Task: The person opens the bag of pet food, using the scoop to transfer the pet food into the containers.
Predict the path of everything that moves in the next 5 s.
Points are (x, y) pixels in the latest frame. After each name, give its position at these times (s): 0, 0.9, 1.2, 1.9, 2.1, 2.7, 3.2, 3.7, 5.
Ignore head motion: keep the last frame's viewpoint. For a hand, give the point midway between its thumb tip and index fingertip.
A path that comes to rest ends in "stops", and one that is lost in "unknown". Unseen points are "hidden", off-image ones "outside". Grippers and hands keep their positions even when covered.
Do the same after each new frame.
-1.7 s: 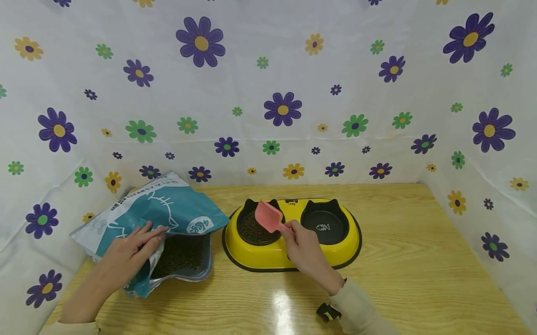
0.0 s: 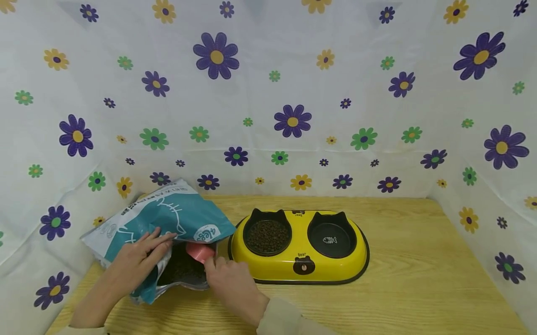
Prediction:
pink plastic scoop: (201, 253) (200, 264) (196, 269) (193, 268) (191, 266) (195, 264) (203, 269) (220, 271) (287, 233)
right hand: (210, 262) (203, 270) (197, 274) (193, 272) (194, 273) (203, 276) (212, 281) (230, 282) (282, 246)

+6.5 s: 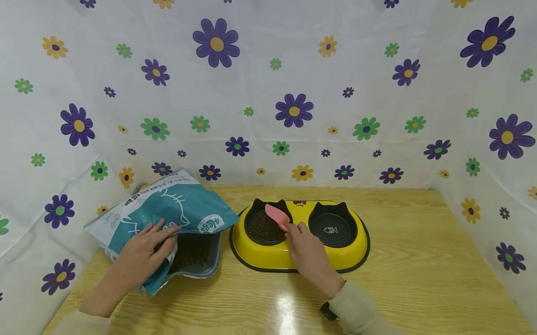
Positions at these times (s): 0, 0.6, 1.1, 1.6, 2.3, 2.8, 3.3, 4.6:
pink plastic scoop: (278, 217) (285, 208) (265, 230) (232, 255) (212, 260) (212, 259) (209, 249) (197, 255)
right hand: (277, 231) (283, 223) (274, 239) (248, 259) (224, 262) (217, 262) (211, 262) (197, 260)

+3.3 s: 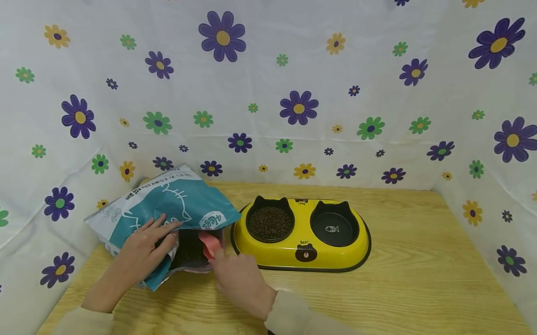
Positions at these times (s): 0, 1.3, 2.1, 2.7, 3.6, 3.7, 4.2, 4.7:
pink plastic scoop: (211, 246) (198, 251) (202, 250) (202, 256) (215, 252) (222, 251) (254, 232) (280, 217)
right hand: (212, 258) (197, 256) (206, 257) (213, 265) (227, 267) (231, 265) (258, 248) (278, 233)

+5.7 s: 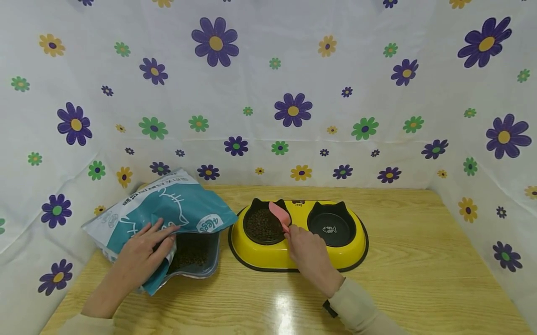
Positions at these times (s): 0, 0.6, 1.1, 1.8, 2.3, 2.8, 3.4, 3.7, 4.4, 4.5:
pink plastic scoop: (280, 215) (283, 213) (261, 236) (215, 262) (212, 259) (206, 255) (201, 256) (198, 255) (202, 251) (202, 252)
right hand: (279, 235) (283, 231) (271, 243) (226, 262) (218, 259) (212, 257) (206, 256) (207, 256) (215, 260) (215, 261)

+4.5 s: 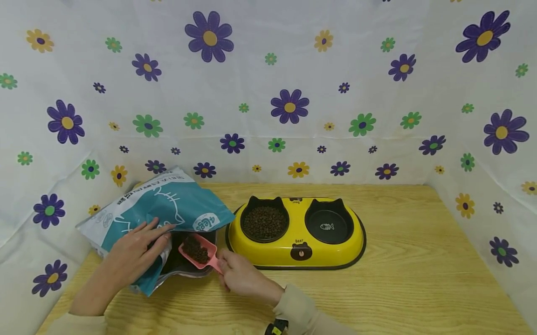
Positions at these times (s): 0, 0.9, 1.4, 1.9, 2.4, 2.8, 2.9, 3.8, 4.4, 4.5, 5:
pink plastic scoop: (199, 251) (202, 255) (243, 242) (295, 228) (334, 221) (337, 218) (337, 219) (341, 220) (328, 221) (321, 226) (249, 259)
right hand: (212, 259) (218, 262) (255, 251) (300, 240) (331, 235) (335, 232) (335, 232) (341, 234) (328, 233) (322, 236) (262, 263)

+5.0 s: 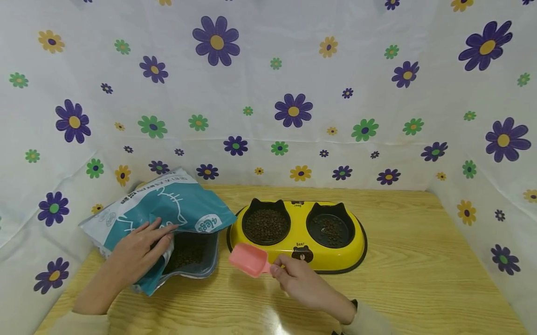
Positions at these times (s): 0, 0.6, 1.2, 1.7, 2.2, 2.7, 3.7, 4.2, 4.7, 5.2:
pink plastic scoop: (250, 261) (205, 254) (203, 242) (196, 242) (200, 252) (197, 255) (195, 255) (198, 255) (217, 259) (239, 266)
right hand: (263, 265) (215, 259) (210, 250) (204, 248) (202, 258) (199, 257) (205, 264) (208, 264) (229, 266) (250, 273)

